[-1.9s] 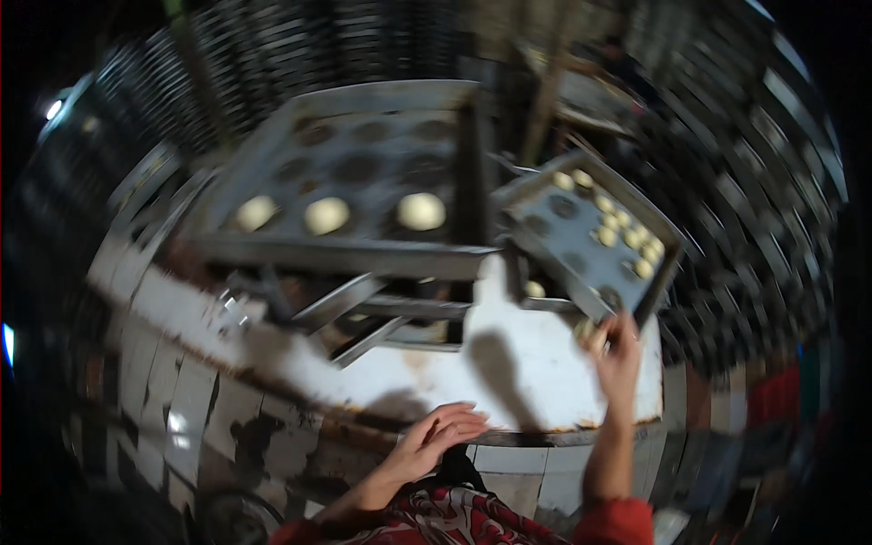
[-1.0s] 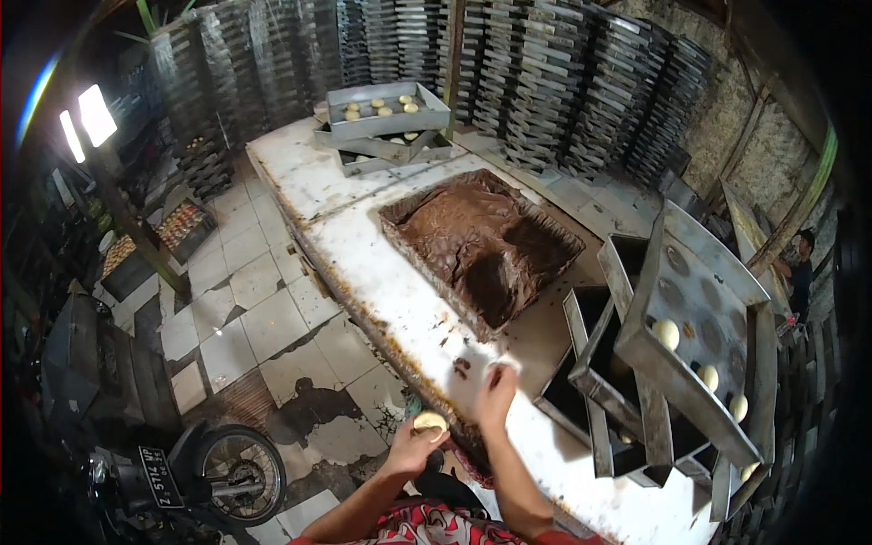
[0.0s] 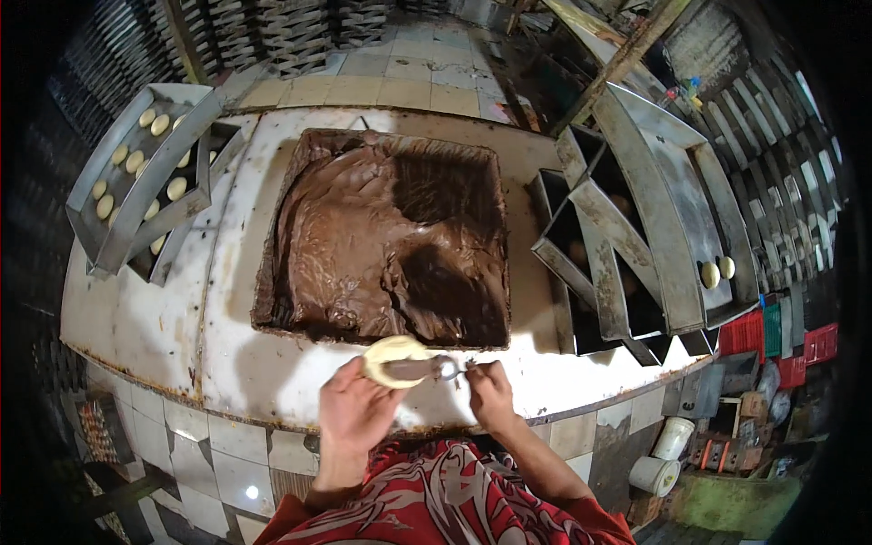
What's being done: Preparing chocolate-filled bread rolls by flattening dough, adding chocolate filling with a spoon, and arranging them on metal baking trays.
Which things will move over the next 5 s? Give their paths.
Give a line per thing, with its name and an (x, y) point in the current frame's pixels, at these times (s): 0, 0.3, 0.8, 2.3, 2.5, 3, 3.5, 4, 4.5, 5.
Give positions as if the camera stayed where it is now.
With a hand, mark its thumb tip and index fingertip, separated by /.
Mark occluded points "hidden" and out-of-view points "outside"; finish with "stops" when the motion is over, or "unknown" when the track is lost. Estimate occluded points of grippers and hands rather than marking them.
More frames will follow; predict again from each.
metal spoon: (448, 368) (498, 355) (498, 355) (498, 355) (498, 355) (498, 355) (498, 355) (498, 355) (485, 327) hidden
pale dough ball: (396, 361) (435, 423) (525, 474) (671, 362) (737, 368) (699, 221) stops
pale dough ball: hidden hidden hidden hidden hidden hidden (711, 255) (609, 464) (519, 442) (484, 395)
left hand: (356, 362)/(390, 346) (428, 437)/(411, 386) (519, 480)/(508, 465) (620, 411)/(620, 386) (626, 413)/(626, 381) (651, 402)/(650, 383) (639, 399)/(637, 389) (619, 463)/(619, 451) (528, 450)/(513, 441) (485, 411)/(470, 387)
right hand: (474, 376)/(471, 368) (511, 376)/(514, 358) (548, 483)/(538, 478) (663, 365)/(663, 359) (730, 372)/(727, 354) (748, 210)/(739, 191) (705, 260)/(705, 255) (660, 470)/(651, 465) (483, 341)/(485, 330) (423, 295)/(419, 290)

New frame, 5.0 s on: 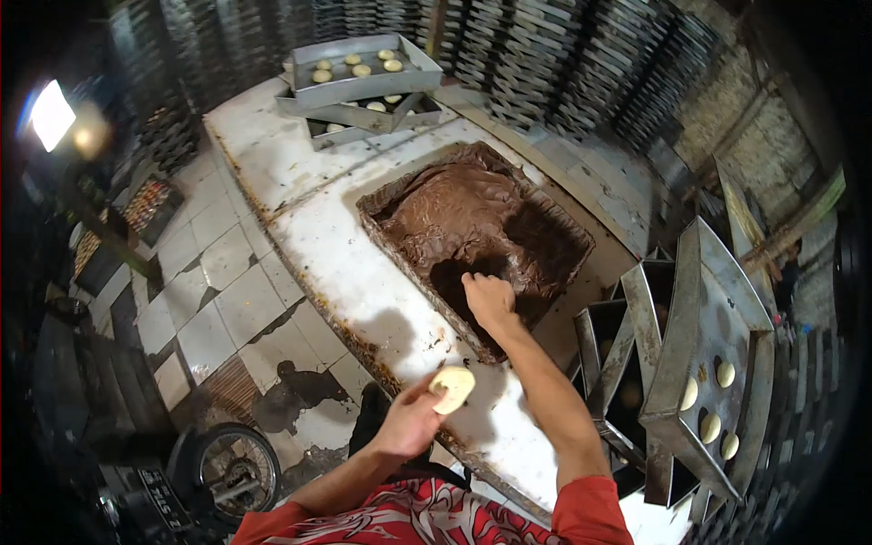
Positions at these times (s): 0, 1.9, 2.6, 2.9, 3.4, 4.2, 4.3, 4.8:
metal spoon: hidden (493, 381) (493, 381) (493, 381) (493, 381) (493, 381) (493, 381) (501, 358)
pale dough ball: (451, 388) (598, 515) (625, 500) outside (737, 388) stops
pale dough ball: (724, 436) (724, 436) (724, 436) hidden hidden (647, 531) outside (455, 491)
left hand: (441, 392)/(446, 372) (603, 517)/(608, 507) (583, 528)/(590, 521) (558, 517)/(566, 512) (587, 533)/(596, 529) (595, 539)/(606, 530) (553, 540)/(563, 530) (448, 477)/(457, 466)
right hand: (470, 291)/(470, 288) (568, 540)/(579, 532) (623, 496)/(623, 494) outside/(656, 539) (774, 376)/(776, 356) (629, 535)/(642, 530) outside (495, 366)/(510, 359)

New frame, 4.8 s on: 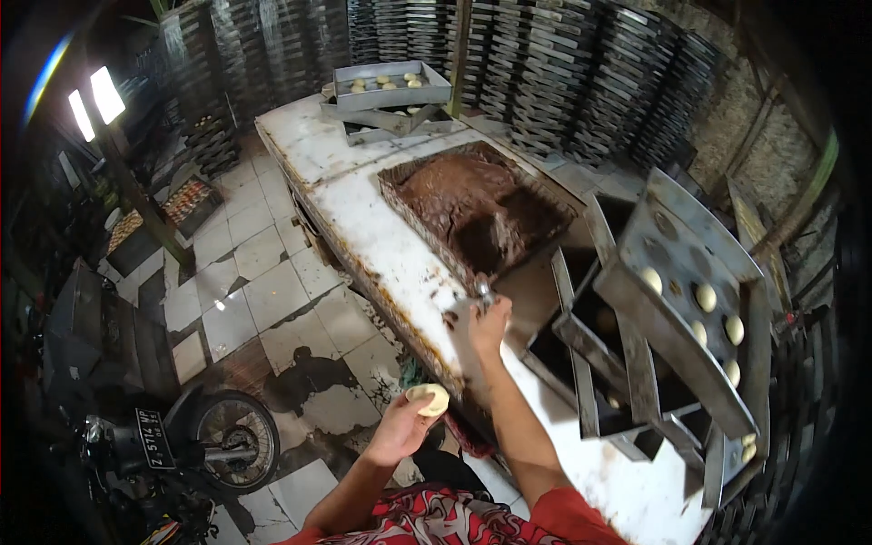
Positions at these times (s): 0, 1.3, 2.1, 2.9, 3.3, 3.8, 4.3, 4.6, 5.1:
metal spoon: (485, 296) (447, 270) (476, 306) stops
pale dough ball: (428, 401) (422, 234) (440, 392) (638, 505) (637, 493) (729, 324) (653, 245) stops
pale dough ball: hidden hidden hidden hidden hidden hidden hidden (692, 463) (670, 479)
left hand: (425, 394)/(436, 387) (401, 229)/(425, 234) (435, 394)/(453, 377) (617, 514)/(643, 491) (581, 511)/(590, 491) (539, 507)/(562, 492) (552, 502)/(566, 493) (570, 510)/(574, 500) (567, 498)/(582, 495)
right hand: (481, 305)/(495, 302) (456, 286)/(454, 276) (446, 413)/(454, 401) (638, 498)/(635, 493) (634, 487)/(631, 489) (711, 337)/(715, 319) (798, 279)/(788, 286) (713, 459)/(711, 462) (657, 490)/(674, 486)

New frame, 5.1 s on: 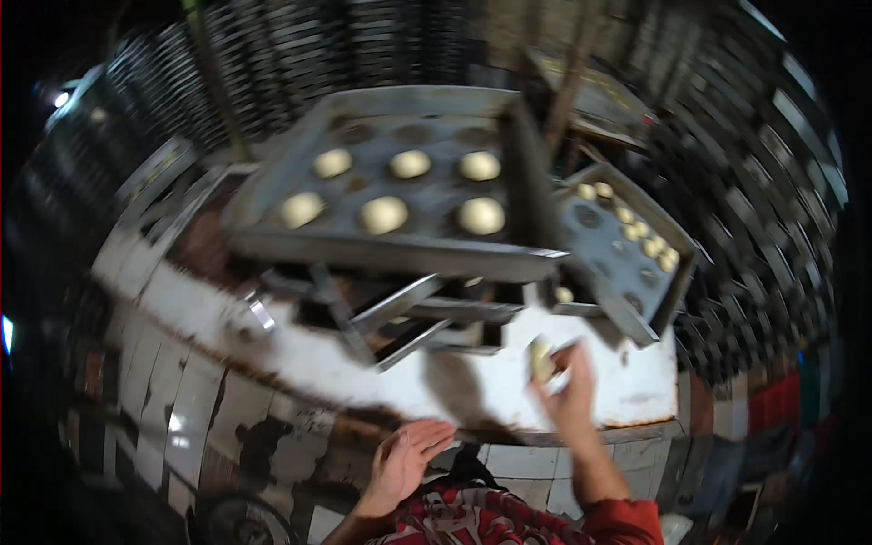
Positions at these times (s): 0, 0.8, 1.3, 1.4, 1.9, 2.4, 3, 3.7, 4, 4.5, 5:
metal spoon: (259, 312) (262, 311) (252, 306) (251, 305) (241, 300) (267, 301) (267, 301) (267, 301) (267, 301) (267, 301) hidden
pale dough ball: (542, 361) (257, 366) (211, 324) (206, 314) (202, 284) (223, 356) (301, 436) (512, 410) (535, 383) (504, 92) (480, 128)
left hand: (406, 436)/(430, 425) (260, 366)/(255, 351) (199, 319)/(211, 312) (194, 310)/(207, 307) (181, 281)/(198, 273) (208, 353)/(220, 333) (297, 423)/(309, 416) (493, 405)/(494, 379) (446, 435)/(457, 412) (386, 428)/(398, 402) (413, 421)/(421, 403)
right hand: (527, 382)/(546, 368) (265, 319)/(266, 317) (255, 266)/(256, 264) (250, 278)/(254, 278) (249, 308)/(243, 300) (238, 328)/(239, 327) (298, 432)/(299, 418) (515, 406)/(514, 397) (527, 370)/(527, 376) (503, 114)/(507, 90) (592, 72)/(597, 84)

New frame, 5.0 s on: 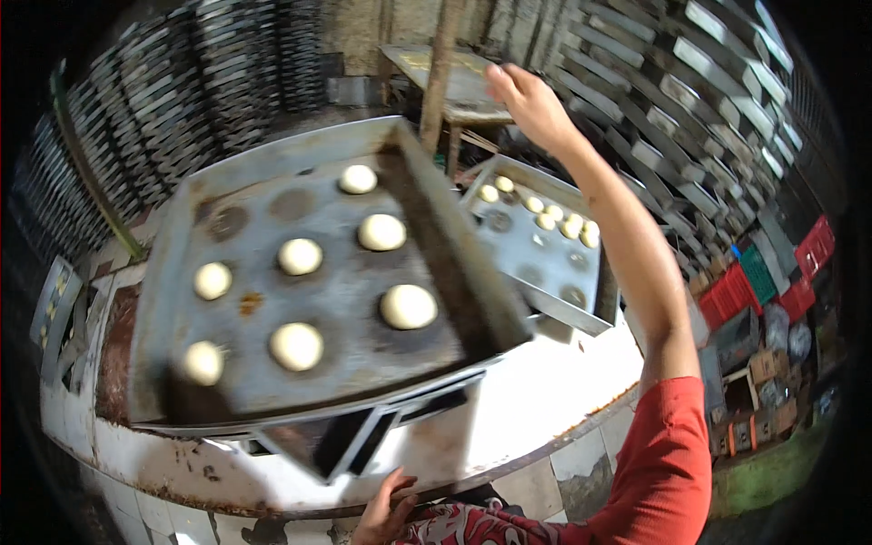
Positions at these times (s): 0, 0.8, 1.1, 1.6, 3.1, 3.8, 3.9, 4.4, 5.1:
pale dough ball: (568, 229) (568, 229) (570, 230) (519, 371) (179, 480) (167, 466) (180, 479) (259, 544) (489, 425)
left hand: (410, 499)/(409, 478) (421, 521)/(412, 503) (398, 513)/(390, 497) (452, 508)/(460, 481) (169, 480)/(181, 475) (156, 477)/(158, 453) (170, 489)/(173, 465) outside/(247, 526) (505, 427)/(493, 410)
right hand: (491, 76)/(494, 86) (581, 295)/(575, 290) (576, 240)/(576, 237) (516, 388)/(520, 367) (184, 413)/(187, 406) (237, 438)/(230, 430) (221, 443)/(214, 432) outside (529, 443)/(525, 434)

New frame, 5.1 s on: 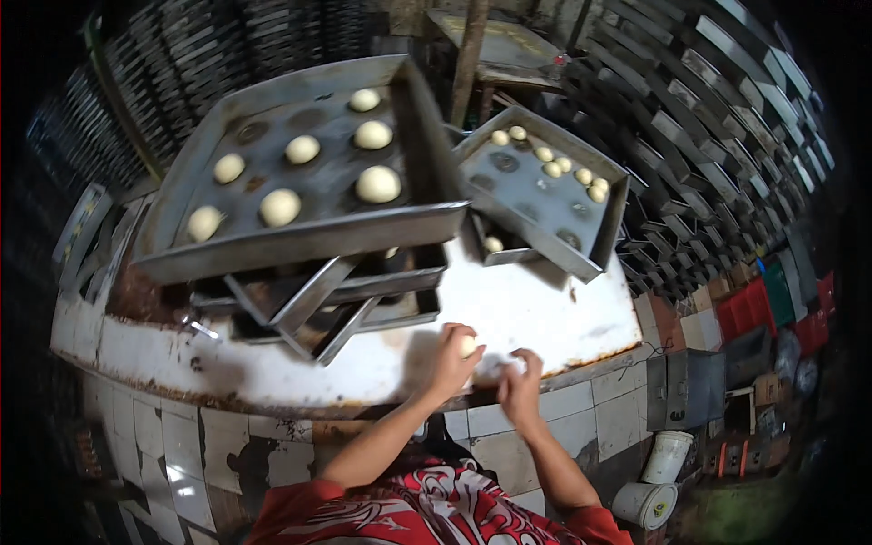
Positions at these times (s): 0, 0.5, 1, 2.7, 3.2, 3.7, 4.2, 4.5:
metal spoon: (199, 327) (199, 327) (199, 327) (199, 327) (199, 327) (175, 314) (177, 305) (161, 323)
pale dough ball: (467, 346) (520, 321) (475, 408) (315, 107) stops
pale dough ball: (597, 193) (597, 193) hidden (473, 355) (205, 461) (157, 362) (128, 346) (110, 314)
left hand: (482, 350)/(472, 330) (422, 428)/(404, 404) (364, 439)/(373, 412) (382, 411)/(407, 395) (220, 450)/(225, 427) (204, 372)/(200, 356) (149, 360)/(157, 350) (138, 330)/(146, 317)
right hand: (505, 376)/(501, 363) (502, 323)/(503, 316) (462, 418)/(460, 417) (473, 354)/(489, 334) (219, 354)/(220, 355) (180, 321)/(178, 317) (179, 301)/(185, 302) (172, 330)/(164, 325)

